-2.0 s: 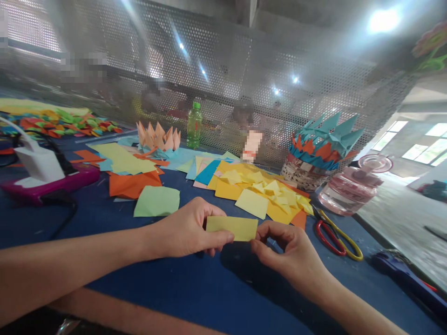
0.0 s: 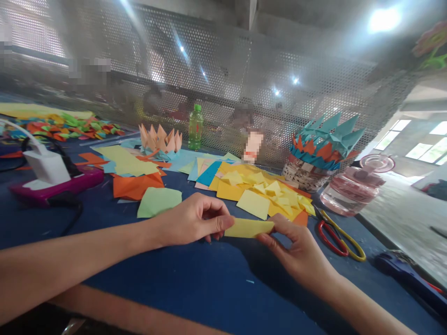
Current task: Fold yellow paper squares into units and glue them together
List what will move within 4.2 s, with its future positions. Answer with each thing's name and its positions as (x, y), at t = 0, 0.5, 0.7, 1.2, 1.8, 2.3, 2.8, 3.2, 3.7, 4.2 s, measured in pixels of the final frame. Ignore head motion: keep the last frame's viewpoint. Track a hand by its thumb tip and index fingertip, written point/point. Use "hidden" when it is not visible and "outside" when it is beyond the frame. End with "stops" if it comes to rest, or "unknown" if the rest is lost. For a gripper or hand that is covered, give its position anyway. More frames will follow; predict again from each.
pale yellow paper square: (247, 228) (246, 234) (246, 235) (241, 244) (243, 243) (245, 248) (243, 242) stops
left hand: (242, 225)/(227, 231) (239, 225)/(235, 228) (237, 226)/(235, 227) (231, 248)/(245, 224) (229, 239)/(236, 245) (218, 254)/(235, 269) (214, 250)/(238, 269) (217, 253)/(233, 272) (219, 250)/(242, 264) (216, 257)/(242, 269)
right hand: (258, 232)/(260, 242) (256, 233)/(257, 243) (257, 234)/(259, 245) (250, 248)/(251, 214) (258, 248)/(247, 258) (252, 266)/(248, 268) (247, 257)/(255, 266) (248, 248)/(251, 258) (249, 251)/(253, 259) (245, 255)/(245, 241)

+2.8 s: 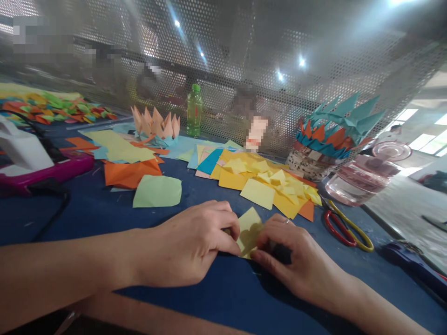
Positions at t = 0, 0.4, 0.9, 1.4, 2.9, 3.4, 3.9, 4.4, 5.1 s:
pale yellow paper square: (249, 234) (247, 234) (247, 233) (248, 231) (258, 235) (250, 238) (247, 246) (248, 235) (246, 234)
left hand: (218, 243)/(244, 263) (221, 247)/(239, 266) (223, 243)/(249, 258) (220, 250)/(249, 262) (232, 244)/(249, 259) (242, 256)/(252, 249) (226, 239)/(235, 254) (228, 250)/(243, 263) (222, 253)/(237, 269)
right hand: (254, 250)/(262, 260) (254, 240)/(258, 251) (254, 242)/(260, 252) (251, 247)/(251, 232) (282, 248)/(256, 226) (268, 238)/(262, 243) (258, 258)/(256, 262) (259, 255)/(257, 258) (252, 243)/(260, 250)

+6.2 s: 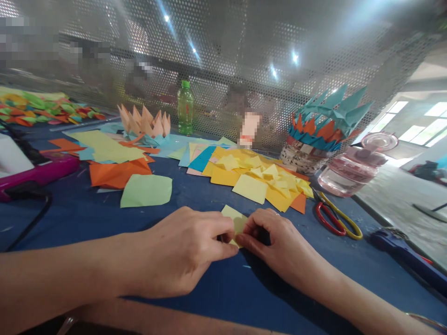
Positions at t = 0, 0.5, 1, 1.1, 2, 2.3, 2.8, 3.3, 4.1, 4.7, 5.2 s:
pale yellow paper square: (236, 225) (236, 227) (239, 228) (239, 228) (245, 220) (241, 232) (241, 232) (239, 232) (240, 229) (244, 229) (245, 232)
left hand: (210, 249)/(233, 259) (213, 250)/(231, 261) (208, 251)/(227, 263) (207, 250)/(227, 263) (217, 243)/(244, 251) (213, 240)/(236, 250) (209, 249)/(235, 260) (210, 250)/(235, 257) (207, 254)/(241, 253) (211, 250)/(237, 258) (211, 246)/(237, 260)
right hand: (241, 236)/(250, 242) (242, 237)/(245, 231) (255, 236)/(247, 222) (264, 233)/(247, 218) (263, 232)/(258, 239) (249, 245)/(250, 258) (247, 244)/(254, 248) (243, 236)/(251, 240) (243, 234)/(252, 239) (243, 244)/(241, 219) (266, 239)/(246, 215)

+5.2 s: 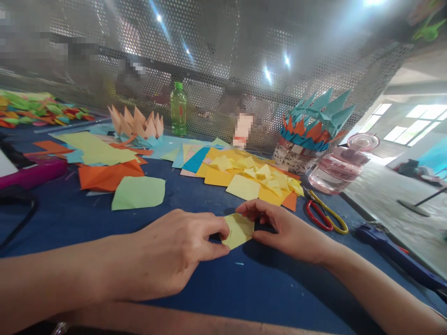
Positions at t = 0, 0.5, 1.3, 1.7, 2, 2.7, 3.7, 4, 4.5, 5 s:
pale yellow paper square: (237, 230) (238, 229) (231, 232) (229, 232) (227, 231) (225, 231) (228, 229) stops
left hand: (203, 245)/(229, 257) (202, 244)/(233, 254) (203, 230)/(220, 243) (202, 239)/(223, 248) (203, 253)/(222, 260) (200, 255)/(225, 259) (206, 252)/(223, 260) (207, 253)/(221, 261) (203, 255)/(223, 261) (201, 250)/(223, 260)
right hand: (258, 236)/(238, 214) (257, 220)/(245, 221) (240, 244)/(236, 245) (238, 249)/(237, 249) (235, 240)/(237, 244) (232, 236)/(239, 239) (233, 235)/(238, 238) (236, 233)/(234, 227) (229, 240)/(233, 231) (234, 236)/(225, 227)

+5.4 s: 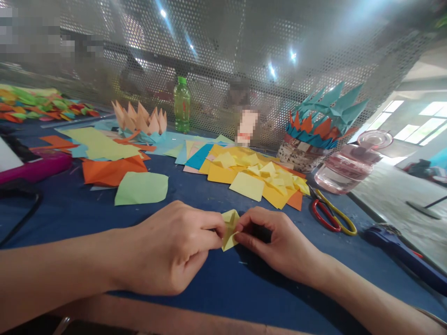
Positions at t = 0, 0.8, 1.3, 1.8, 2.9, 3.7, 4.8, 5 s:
left hand: (204, 243)/(226, 254) (202, 246)/(230, 256) (199, 259)/(222, 261) (200, 265)/(218, 266) (196, 264)/(195, 280) (207, 251)/(237, 251) (207, 251)/(239, 250) (209, 254)/(232, 257)
right hand: (237, 236)/(236, 239) (239, 244)/(232, 252) (244, 245)/(231, 257) (259, 252)/(231, 262) (258, 239)/(228, 237) (247, 238)/(239, 243) (253, 238)/(244, 255) (253, 239)/(244, 256)

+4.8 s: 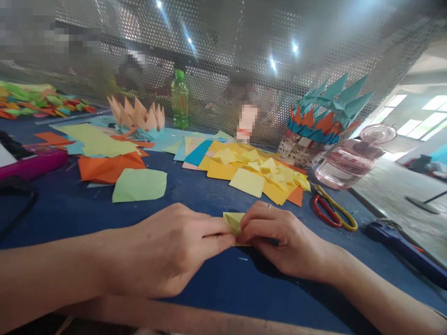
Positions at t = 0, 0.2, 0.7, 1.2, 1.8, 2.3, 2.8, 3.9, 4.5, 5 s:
left hand: (206, 248)/(239, 246) (208, 251)/(232, 253) (208, 253)/(232, 255) (209, 254)/(228, 259) (207, 250)/(235, 253) (201, 240)/(239, 235) (205, 239)/(240, 236) (208, 238)/(232, 240) (207, 245)/(236, 242) (208, 245)/(233, 245)
right hand: (253, 234)/(244, 251) (253, 235)/(244, 253) (262, 240)/(248, 256) (258, 244)/(243, 253) (265, 226)/(240, 228) (251, 233)/(246, 237) (250, 232)/(241, 234) (257, 235)/(248, 247) (255, 231)/(240, 238) (253, 234)/(242, 246)

